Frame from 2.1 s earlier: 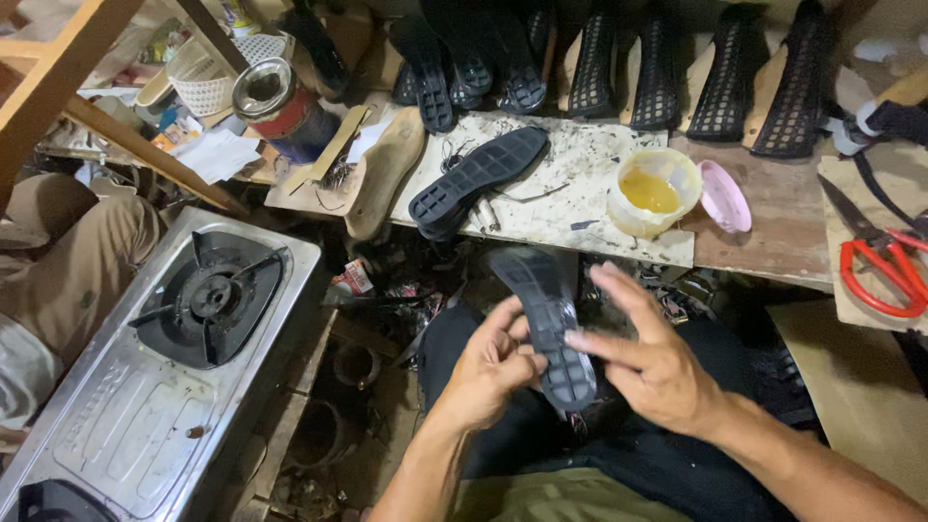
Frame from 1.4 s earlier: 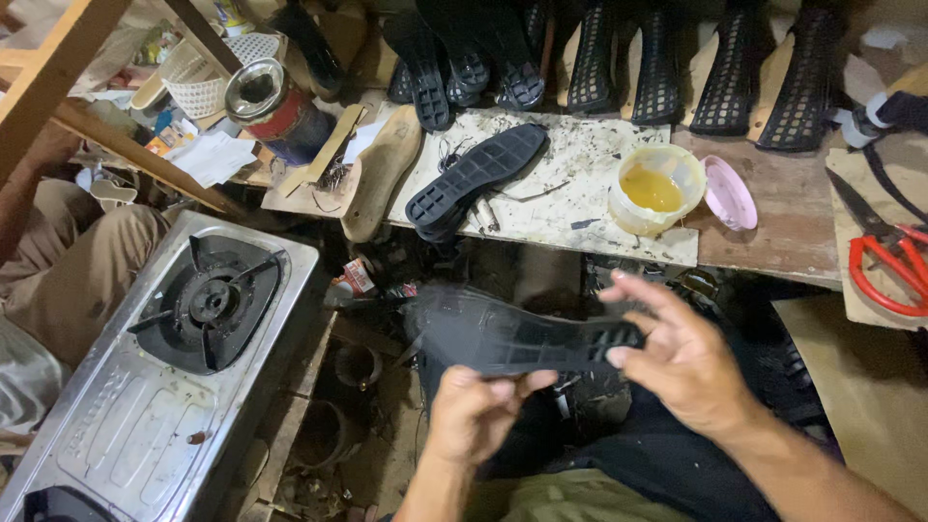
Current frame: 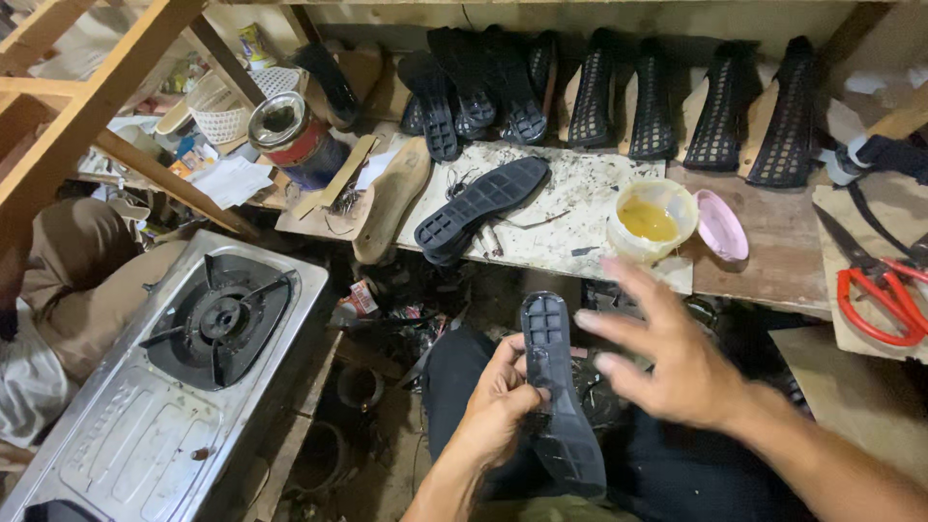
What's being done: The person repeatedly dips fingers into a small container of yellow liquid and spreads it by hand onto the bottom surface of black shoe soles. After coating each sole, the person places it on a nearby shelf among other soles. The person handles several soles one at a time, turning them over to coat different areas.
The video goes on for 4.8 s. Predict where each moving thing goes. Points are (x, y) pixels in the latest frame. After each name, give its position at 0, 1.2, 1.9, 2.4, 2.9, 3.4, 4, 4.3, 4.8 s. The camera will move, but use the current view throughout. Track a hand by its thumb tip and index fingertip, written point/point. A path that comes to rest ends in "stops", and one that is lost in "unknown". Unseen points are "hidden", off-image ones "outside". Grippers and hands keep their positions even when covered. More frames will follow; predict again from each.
black rubber shoe sole: (558, 394) (522, 356) (486, 349) (507, 362) (531, 373) (563, 392) (553, 397) (544, 380) (550, 367)
left hand: (543, 398)/(548, 343) (516, 371)/(509, 344) (491, 383)/(475, 321) (500, 391)/(500, 330) (523, 411)/(528, 344) (552, 429)/(565, 349) (544, 430)/(554, 353) (537, 423)/(543, 341) (547, 403)/(543, 327)
right hand: (615, 365)/(593, 324) (630, 330)/(603, 308) (661, 258)/(662, 232) (614, 271)/(627, 214) (646, 277)/(652, 284) (611, 388)/(569, 371) (601, 403)/(579, 372) (606, 396)/(570, 388) (612, 401)/(577, 398)

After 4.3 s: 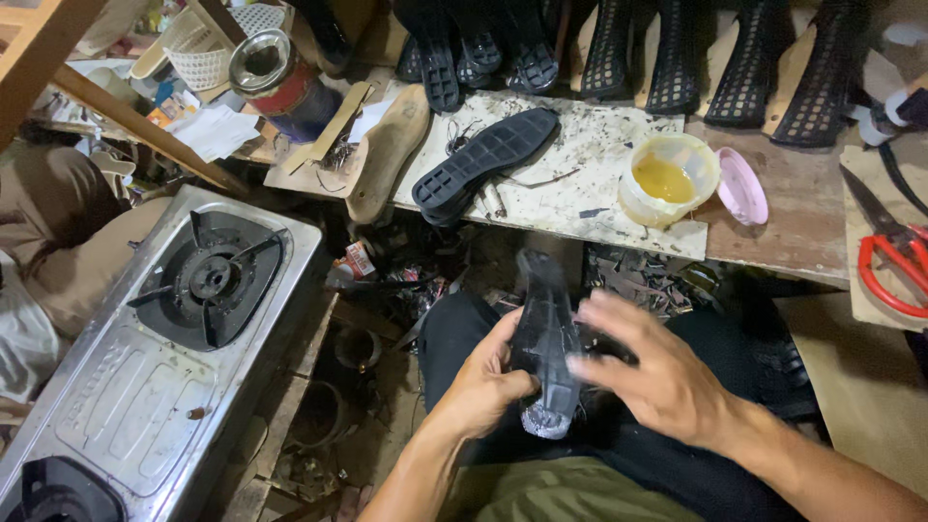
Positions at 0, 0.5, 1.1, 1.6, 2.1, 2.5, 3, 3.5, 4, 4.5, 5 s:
black rubber shoe sole: (545, 345) (551, 331) (538, 313) (534, 313) (537, 328) (554, 351) (556, 359) (537, 334) (575, 414) (600, 86) (572, 9)
left hand: (536, 387)/(545, 305) (547, 368)/(546, 291) (542, 360)/(531, 280) (538, 352)/(521, 276) (531, 378)/(536, 297) (542, 394)/(550, 315) (540, 383)/(551, 309) (516, 383)/(530, 301) (518, 448)/(569, 400) (452, 341)/(450, 300) (492, 343)/(489, 312)
right hand: (609, 362)/(573, 353) (614, 367)/(579, 364) (617, 372)/(585, 375) (602, 390)/(571, 390) (644, 327)/(617, 309) (675, 200)/(694, 196) (614, 386)/(567, 379) (613, 392)/(574, 388) (656, 388)/(583, 328) (617, 141)/(649, 33) (568, 71)/outside

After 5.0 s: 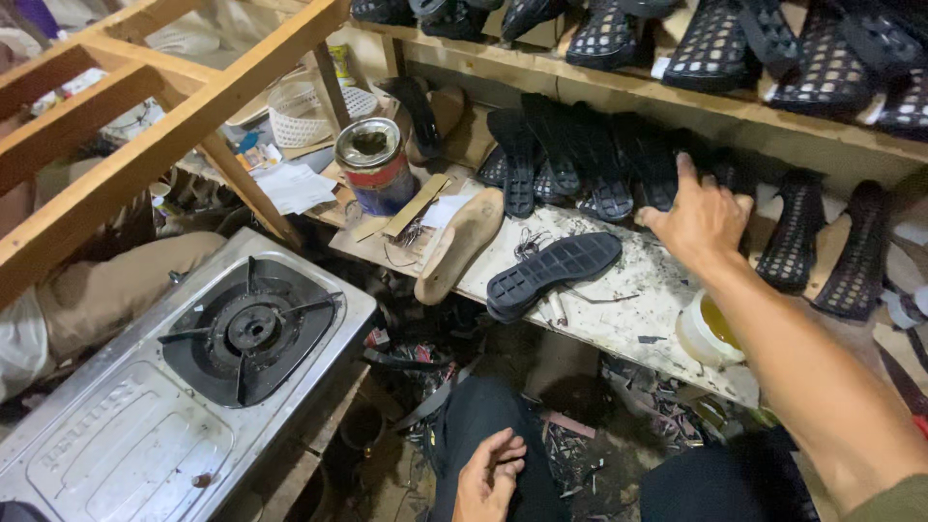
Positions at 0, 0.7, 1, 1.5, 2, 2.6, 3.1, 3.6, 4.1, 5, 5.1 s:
black rubber shoe sole: (650, 162) (656, 187) stops
black rubber shoe sole: (554, 267) (552, 273) (539, 370) (608, 463) (564, 510) (546, 512) (594, 519) (587, 511) (584, 481) (610, 503) (598, 495)
left hand: (516, 448)/(515, 413) (523, 458)/(531, 425) (489, 428)/(514, 413) (585, 484)/(599, 455) (563, 483)/(572, 467) (537, 476)/(553, 444) (581, 489)/(605, 447) (573, 478)/(593, 444) (567, 450)/(581, 426) (594, 465)/(611, 436) (580, 457)/(599, 431)
right hand: (632, 207)/(682, 134) (553, 285)/(508, 252) (575, 382)/(535, 366) (622, 441)/(644, 368) (687, 363)/(696, 324) (715, 334)/(730, 348) (659, 499)/(633, 470) (664, 499)/(638, 488) outside/(645, 506) (657, 481)/(627, 439) (651, 516)/(615, 484)

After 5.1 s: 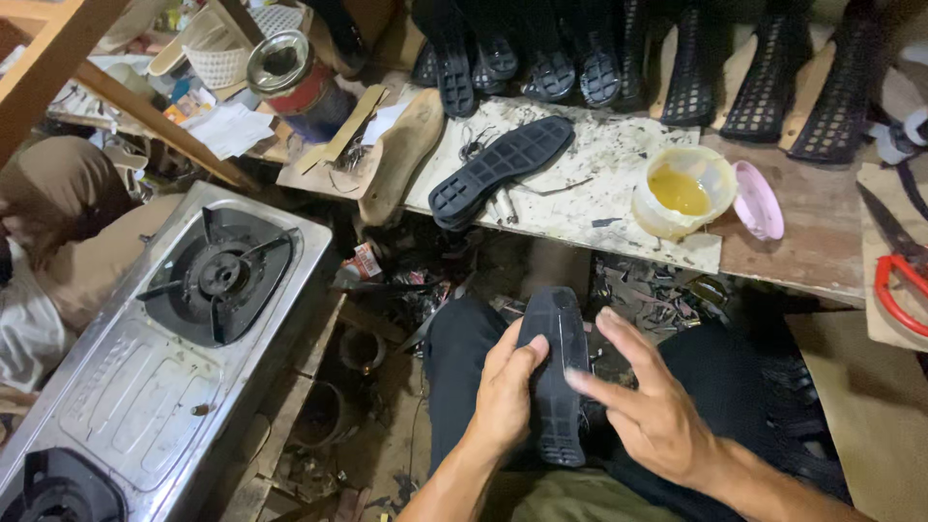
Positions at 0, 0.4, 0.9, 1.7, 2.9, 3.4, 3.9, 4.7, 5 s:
black rubber shoe sole: (557, 377) (570, 382) (572, 396) (557, 386) (539, 370) (567, 371) (556, 363) (540, 331) (536, 320)
left hand: (542, 346)/(563, 321) (555, 349)/(575, 329) (555, 383)/(578, 332) (540, 356)/(558, 312) (530, 411)/(540, 344) (543, 416)/(570, 340) (535, 403)/(561, 333) (530, 367)/(547, 299) (539, 350)/(533, 283)
right hand: (616, 389)/(574, 366) (618, 355)/(580, 326) (636, 349)/(590, 330) (636, 379)/(591, 372) (659, 222)/(680, 205) (612, 383)/(577, 339) (615, 388)/(589, 404) (609, 386)/(572, 391) (613, 399)/(575, 398)

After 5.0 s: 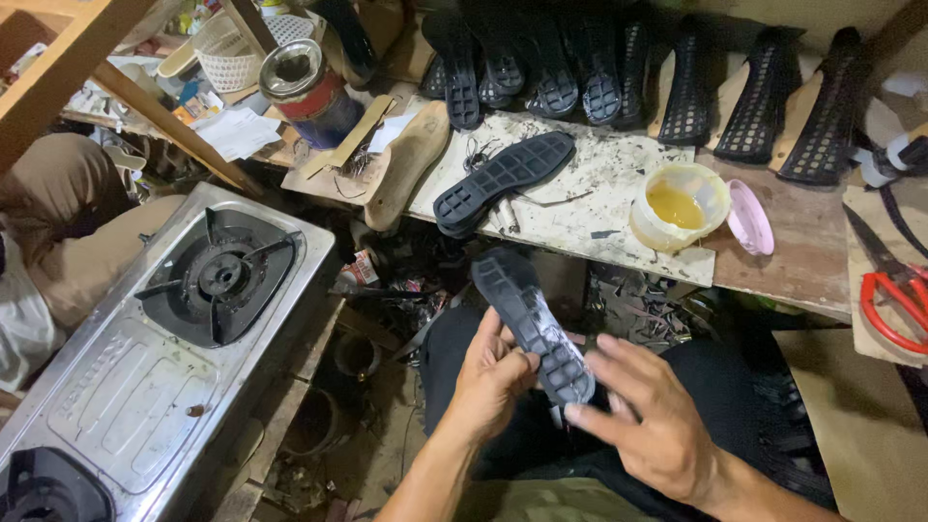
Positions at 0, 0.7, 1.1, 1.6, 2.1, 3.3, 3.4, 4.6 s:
black rubber shoe sole: (535, 328) (578, 396) (536, 369) (540, 378) (566, 398) (519, 362) (527, 363) (565, 390)
left hand: (538, 357)/(533, 292) (570, 429)/(584, 355) (542, 387)/(541, 329) (534, 384)/(550, 330) (554, 407)/(580, 338) (510, 360)/(520, 334) (511, 375)/(523, 334) (551, 387)/(571, 332)
right hand: (610, 407)/(574, 405) (610, 353)/(596, 280) (635, 235)/(656, 195) (685, 229)/(687, 244) (633, 341)/(599, 314) (660, 264)/(644, 235) (641, 241)/(654, 204) (621, 384)/(574, 379)

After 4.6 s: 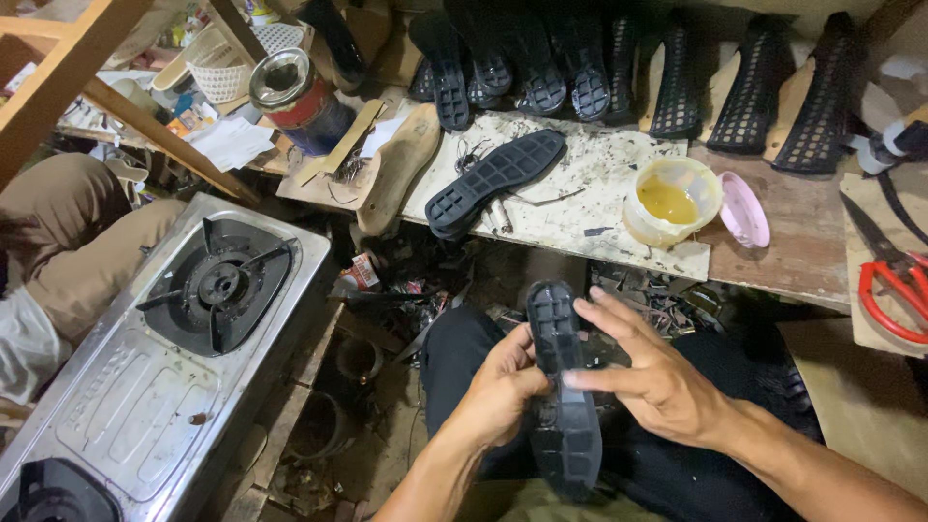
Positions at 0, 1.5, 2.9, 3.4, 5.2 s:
black rubber shoe sole: (563, 389) (535, 345) (568, 364) (571, 407) (625, 102)
left hand: (549, 386)/(567, 330) (524, 390)/(535, 313) (540, 407)/(569, 329) (525, 448)/(577, 378) outside
right hand: (619, 382)/(571, 378) (612, 390)/(577, 398) (623, 352)/(579, 352) (647, 368)/(582, 332) (517, 191)/(499, 131)

